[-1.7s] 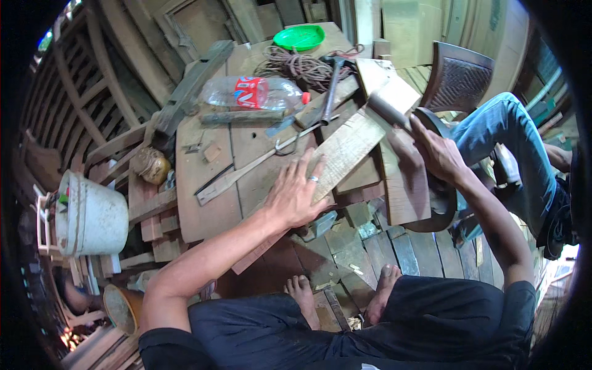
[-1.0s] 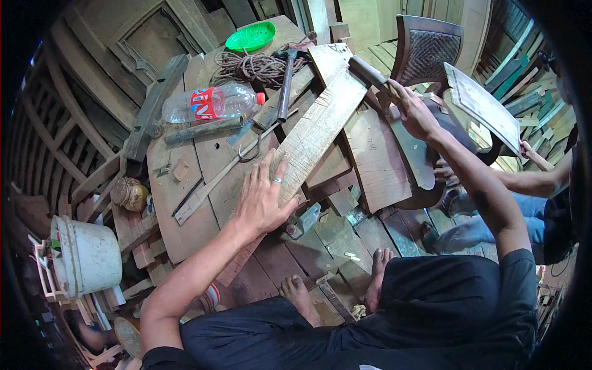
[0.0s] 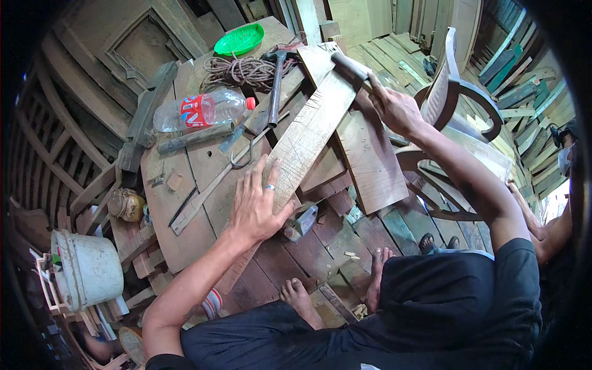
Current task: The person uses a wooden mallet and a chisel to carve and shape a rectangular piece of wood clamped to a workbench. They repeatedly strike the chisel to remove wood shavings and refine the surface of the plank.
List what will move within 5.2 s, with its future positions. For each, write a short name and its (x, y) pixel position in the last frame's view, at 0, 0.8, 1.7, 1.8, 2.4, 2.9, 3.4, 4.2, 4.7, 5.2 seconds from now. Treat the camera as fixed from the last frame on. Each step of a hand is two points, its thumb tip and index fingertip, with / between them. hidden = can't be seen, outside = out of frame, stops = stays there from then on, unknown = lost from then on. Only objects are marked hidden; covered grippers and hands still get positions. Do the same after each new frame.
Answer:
wooden stick wrapped in sandpaper: (359, 72) (354, 87) (330, 123) (356, 91) (339, 105) (336, 110) (318, 126) (344, 103) (316, 137) (360, 78)
left hand: (289, 204)/(274, 157) (289, 204)/(274, 157) (285, 205)/(271, 159) (287, 205)/(274, 159) (287, 204)/(273, 158) (287, 204)/(274, 158) (284, 194)/(253, 152) (288, 195)/(258, 155) stops
right hand: (368, 103)/(364, 77) (370, 113)/(366, 86) (359, 135)/(348, 108) (365, 119)/(360, 92) (361, 128)/(352, 100) (360, 134)/(351, 107) (347, 140)/(332, 121) (358, 132)/(351, 104) (352, 144)/(337, 119) (369, 103)/(366, 81)

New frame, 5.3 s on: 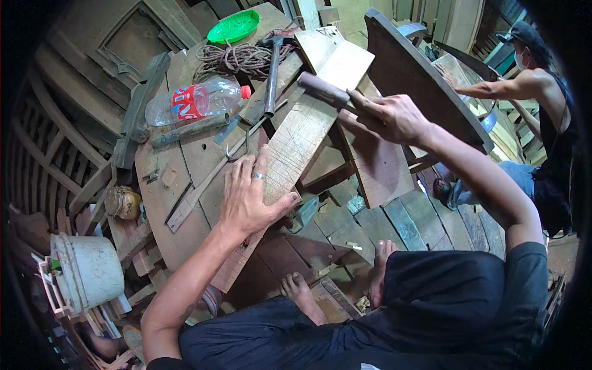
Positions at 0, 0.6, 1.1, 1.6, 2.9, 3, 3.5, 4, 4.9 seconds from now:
wooden stick wrapped in sandpaper: (337, 95) (340, 94) (376, 67) (357, 87) (373, 68) (353, 95) (366, 80) (329, 108) (354, 77)
right hand: (368, 109)/(356, 82) (371, 109)/(361, 82) (392, 102)/(379, 74) (386, 103)/(375, 76) (384, 103)/(377, 75) (382, 113)/(374, 85) (383, 114)/(374, 86) (361, 121)/(351, 93) (369, 104)/(365, 80)

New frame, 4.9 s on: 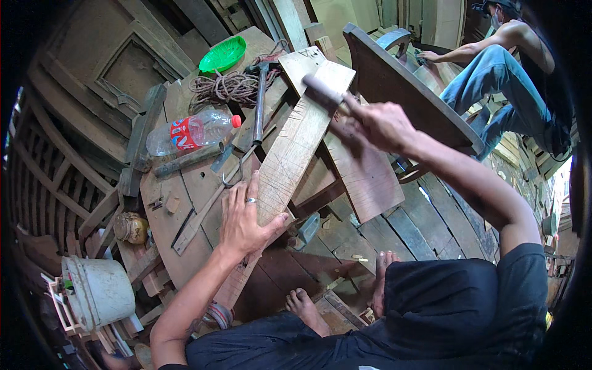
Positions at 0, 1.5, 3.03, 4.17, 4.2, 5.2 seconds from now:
wooden stick wrapped in sandpaper: (334, 96) (337, 92) (312, 130) (295, 174) (301, 158) (356, 75)
right hand: (351, 121)/(345, 97) (352, 117)/(344, 94) (348, 132)/(333, 107) (340, 176)/(309, 165) (344, 162)/(320, 146) (369, 99)/(363, 79)

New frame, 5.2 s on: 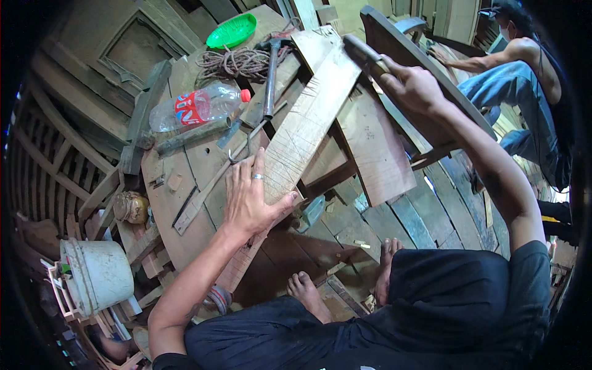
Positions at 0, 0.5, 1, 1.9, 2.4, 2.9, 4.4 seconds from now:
long pale wooden plank: (293, 148) (294, 149) (294, 146) (300, 154) (302, 150) stops
wooden stick wrapped in sandpaper: (371, 57) (371, 63) (378, 54) (375, 48) (345, 82) (382, 53) (378, 72)
left hand: (291, 197)/(256, 148) (294, 204)/(268, 149) (277, 202)/(271, 151) (277, 187)/(268, 163) (283, 186)/(273, 160) (280, 189)/(274, 166) (288, 187)/(279, 165)
right hand: (384, 83)/(378, 62) (396, 77)/(387, 61) (405, 73)/(399, 52) (401, 73)/(397, 48) (377, 118)/(372, 88) (409, 79)/(407, 58) (391, 114)/(399, 103)

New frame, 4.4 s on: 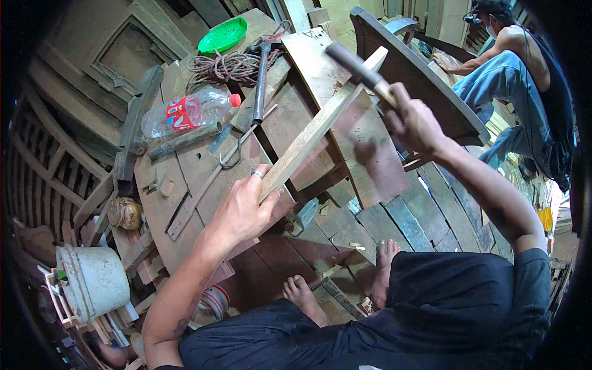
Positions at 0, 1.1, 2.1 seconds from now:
wooden stick wrapped in sandpaper: (366, 74) (379, 55) (370, 58)
right hand: (381, 116)/(388, 104) (394, 89)/(401, 78) (393, 76)/(384, 73)

